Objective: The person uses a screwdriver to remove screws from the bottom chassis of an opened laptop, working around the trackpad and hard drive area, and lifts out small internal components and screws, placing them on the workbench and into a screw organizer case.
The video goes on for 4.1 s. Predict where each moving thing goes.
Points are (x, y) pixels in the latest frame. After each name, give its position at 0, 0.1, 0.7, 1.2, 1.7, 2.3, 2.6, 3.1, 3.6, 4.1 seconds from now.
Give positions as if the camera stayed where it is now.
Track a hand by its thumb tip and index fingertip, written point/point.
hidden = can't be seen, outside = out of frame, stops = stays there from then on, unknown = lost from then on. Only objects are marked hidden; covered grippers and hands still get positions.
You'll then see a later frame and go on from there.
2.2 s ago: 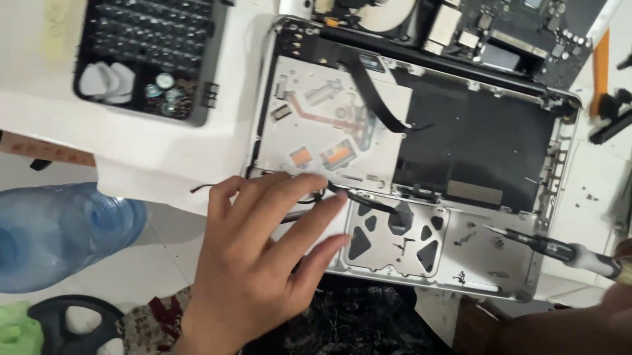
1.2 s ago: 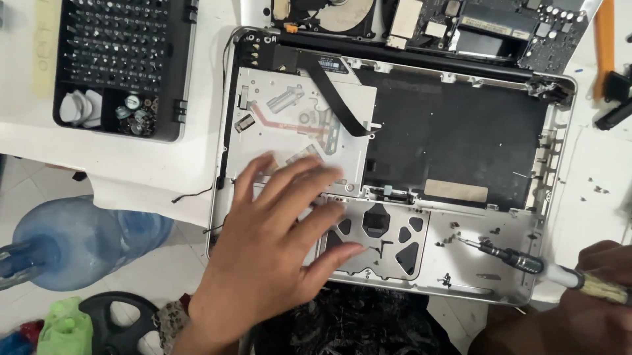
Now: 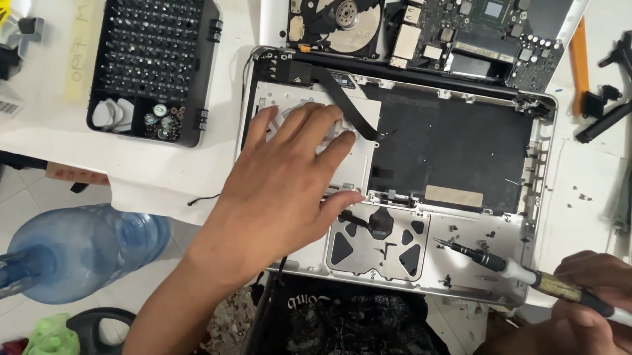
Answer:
precision screwdriver: (523, 274) (522, 274) (517, 277) (517, 277) (514, 266) (511, 268) (512, 269) (513, 281) (507, 281) (487, 288)
left hand: (361, 198)/(351, 139) (361, 200)/(349, 144) (344, 250)/(373, 232) (356, 266)/(362, 263) (363, 272)/(369, 262) (362, 267)/(374, 260) (371, 273)/(376, 263) (356, 256)/(350, 247) (352, 281)/(343, 273) (374, 283)/(366, 270)
right hand: (579, 314)/(593, 290) (576, 314)/(589, 293) (574, 313)/(568, 298) (571, 312)/(559, 308) (564, 299)/(574, 283) (562, 304)/(587, 283) (560, 306)/(582, 283) (564, 321)/(590, 297) (552, 316)/(576, 299) (532, 323)/(552, 300)

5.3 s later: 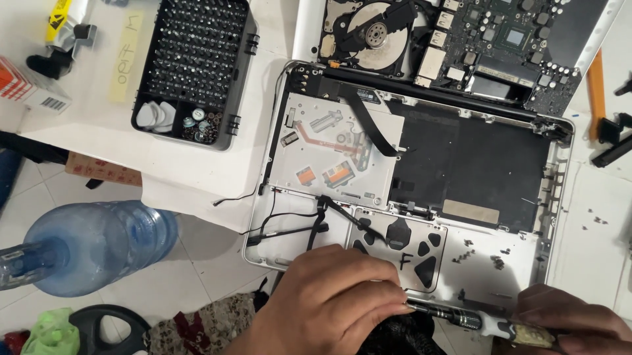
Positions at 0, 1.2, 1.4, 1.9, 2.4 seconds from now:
precision screwdriver: (497, 326) (497, 325) (502, 330) (511, 343) (506, 343)
left hand: (414, 305)/(401, 292) (423, 310)/(408, 300) (427, 316)/(410, 308) (428, 341)/(416, 329) (416, 337)/(404, 324)
right hand: (565, 345)/(538, 321) (557, 338)/(533, 317) (576, 354)/(563, 331) outside/(569, 344) outside/(580, 354)

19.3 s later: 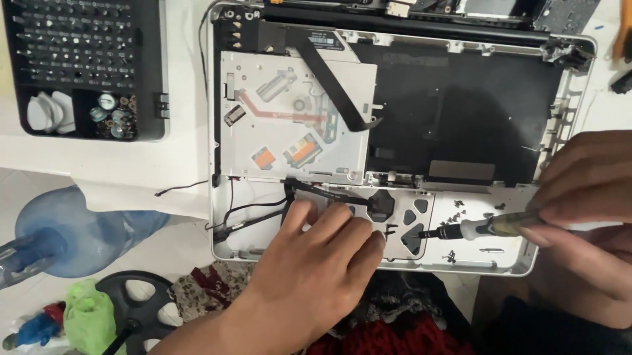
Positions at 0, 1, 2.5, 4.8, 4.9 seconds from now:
precision screwdriver: (499, 226) (476, 241) (512, 254) (491, 293) (493, 293)
left hand: (363, 241)/(367, 243) (368, 243)/(368, 253) (368, 252)/(375, 254) (366, 281)/(366, 278) (369, 281)/(370, 272)
right hand: (533, 246)/(524, 218) (508, 253)/(502, 236) (581, 285)/(576, 237) (544, 331)/(578, 297) (563, 328)/(580, 297)

